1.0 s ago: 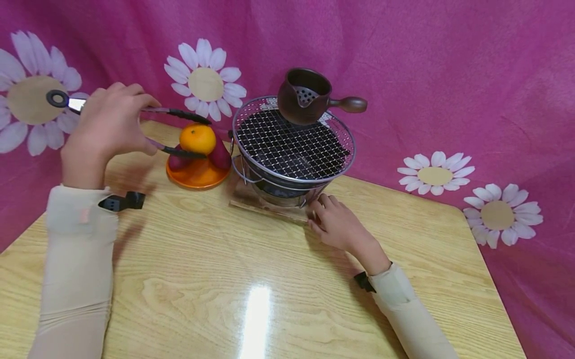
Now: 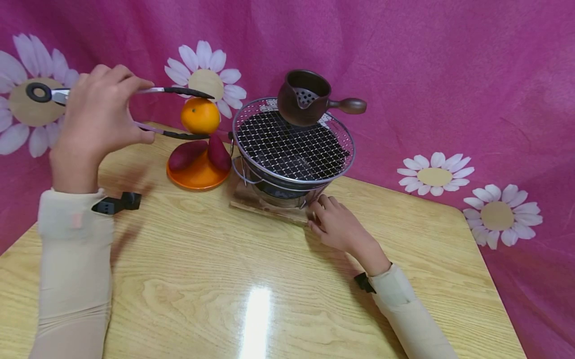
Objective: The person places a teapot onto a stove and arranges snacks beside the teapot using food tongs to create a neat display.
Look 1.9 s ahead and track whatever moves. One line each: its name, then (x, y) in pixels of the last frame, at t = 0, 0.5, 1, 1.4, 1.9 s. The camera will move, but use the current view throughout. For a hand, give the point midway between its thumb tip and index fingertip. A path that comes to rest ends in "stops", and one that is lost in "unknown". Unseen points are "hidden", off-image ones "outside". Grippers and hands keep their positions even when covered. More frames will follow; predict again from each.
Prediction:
black-tipped metal food tongs: (139, 110) (138, 100) (136, 92) (153, 82) (181, 67)
orange mandarin: (200, 117) (207, 105) (215, 90) (237, 85) (266, 80)
left hand: (162, 115) (164, 105) (164, 94) (182, 86) (208, 77)

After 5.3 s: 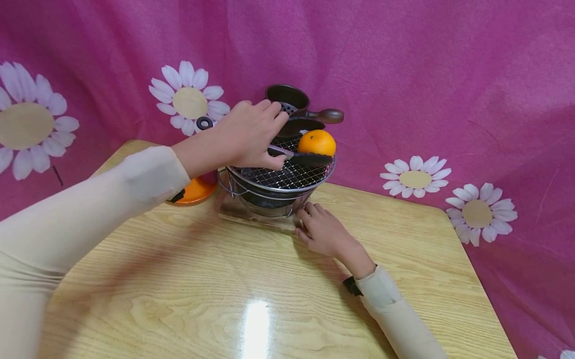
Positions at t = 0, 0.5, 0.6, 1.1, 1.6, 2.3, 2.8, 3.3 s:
black-tipped metal food tongs: (274, 141) (276, 142) (276, 143) (276, 142) (274, 144) (271, 146) (267, 144) (253, 125)
left hand: (286, 142) (287, 142) (287, 143) (289, 142) (285, 144) (283, 146) (282, 142) (267, 127)

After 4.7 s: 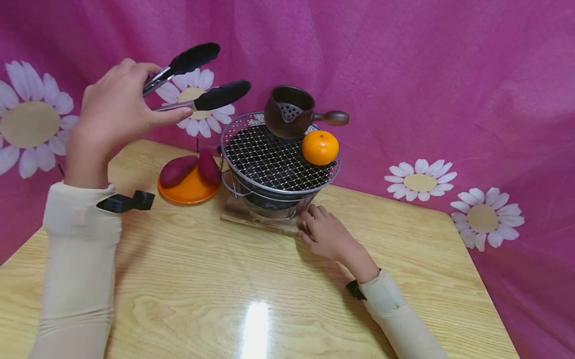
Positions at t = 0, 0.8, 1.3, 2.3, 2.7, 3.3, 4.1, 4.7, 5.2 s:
black-tipped metal food tongs: (160, 96) (133, 114) (138, 130) (146, 152) (148, 155) (147, 157) stops
left hand: (181, 96) (157, 115) (159, 135) (166, 157) (165, 161) (162, 162) (163, 165) (158, 166) (160, 169)

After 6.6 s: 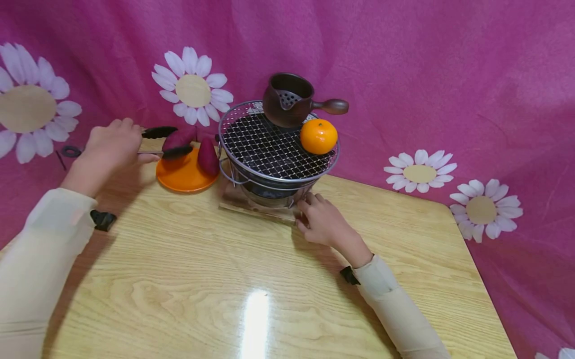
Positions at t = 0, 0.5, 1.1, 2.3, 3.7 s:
black-tipped metal food tongs: (139, 147) (138, 137) (140, 134) (151, 123) (175, 102)
purple sweet potato: (179, 141) (180, 119) (184, 115) (199, 101) (240, 94)
left hand: (155, 152) (152, 139) (155, 134) (167, 127) (193, 101)

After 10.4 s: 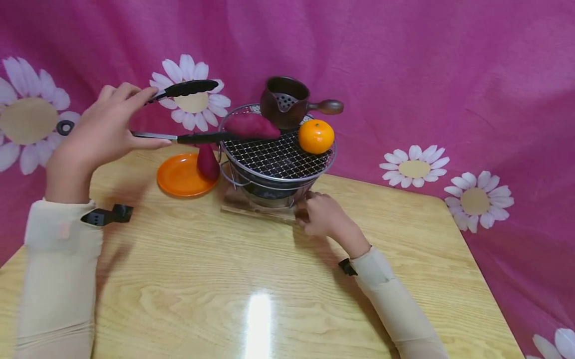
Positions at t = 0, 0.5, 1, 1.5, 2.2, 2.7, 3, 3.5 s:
black-tipped metal food tongs: (151, 121) (129, 127) (150, 143) (167, 150) (170, 161) (164, 165) (158, 162) (158, 165)
left hand: (171, 119) (154, 128) (172, 144) (183, 152) (184, 163) (178, 166) (173, 166) (173, 165)

